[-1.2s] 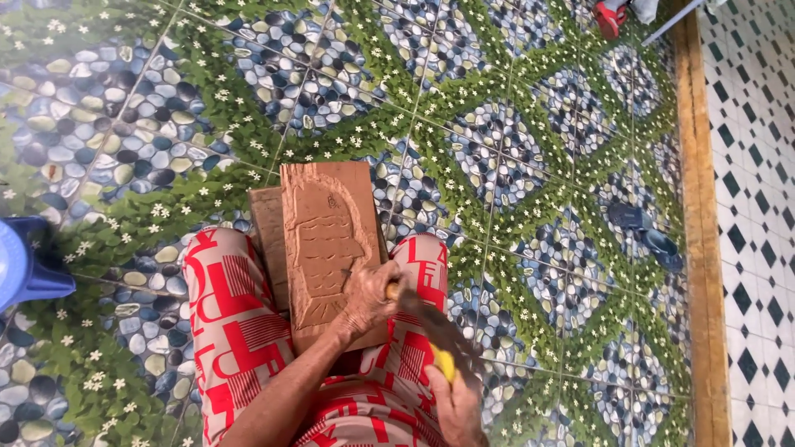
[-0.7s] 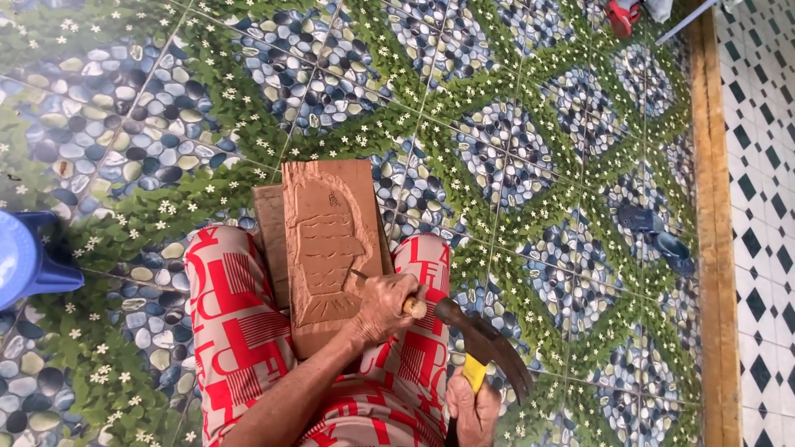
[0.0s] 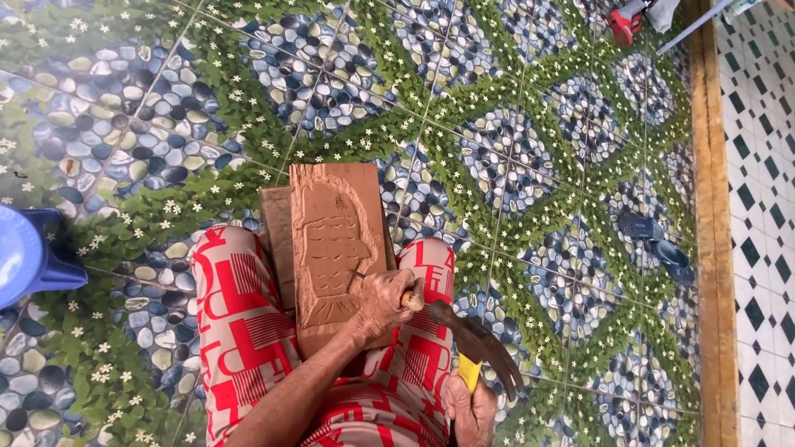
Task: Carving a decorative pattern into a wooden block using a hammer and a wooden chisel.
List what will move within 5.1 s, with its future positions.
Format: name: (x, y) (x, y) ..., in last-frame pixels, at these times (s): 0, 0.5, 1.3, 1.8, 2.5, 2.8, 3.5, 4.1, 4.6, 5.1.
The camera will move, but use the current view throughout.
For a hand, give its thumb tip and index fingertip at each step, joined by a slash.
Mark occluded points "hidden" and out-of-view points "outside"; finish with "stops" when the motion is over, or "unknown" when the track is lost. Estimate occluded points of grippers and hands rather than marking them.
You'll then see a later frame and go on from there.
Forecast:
claw hammer with yellow handle: (472, 349) (470, 341) (482, 336) (480, 333) (477, 333) (483, 333) (476, 335) (468, 334) (467, 335) (480, 329)
right hand: (455, 377)/(447, 384) (456, 373)/(448, 385) (462, 363)/(453, 368) (461, 361)/(451, 368) (460, 364)/(449, 364) (462, 362)/(452, 363) (457, 366)/(447, 368) (455, 366)/(448, 375) (455, 369)/(447, 377) (463, 361)/(460, 372)

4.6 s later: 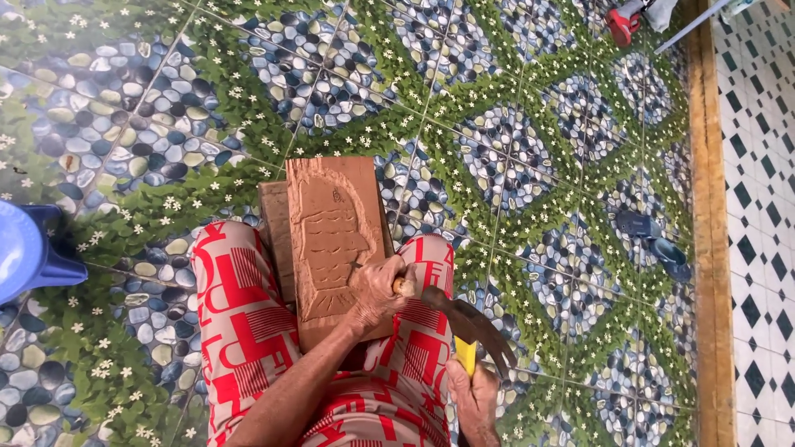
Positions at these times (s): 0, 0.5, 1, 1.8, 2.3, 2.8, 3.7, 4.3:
claw hammer with yellow handle: (466, 330) (479, 325) (491, 330) (511, 330) (494, 319) (480, 322) (464, 317) (479, 323)
right hand: (454, 365)/(446, 372) (462, 357)/(459, 368) (470, 361)/(460, 366) (484, 360)/(474, 367) (477, 351)/(469, 358) (463, 358)/(454, 362) (453, 347)/(455, 339) (458, 352)/(452, 361)

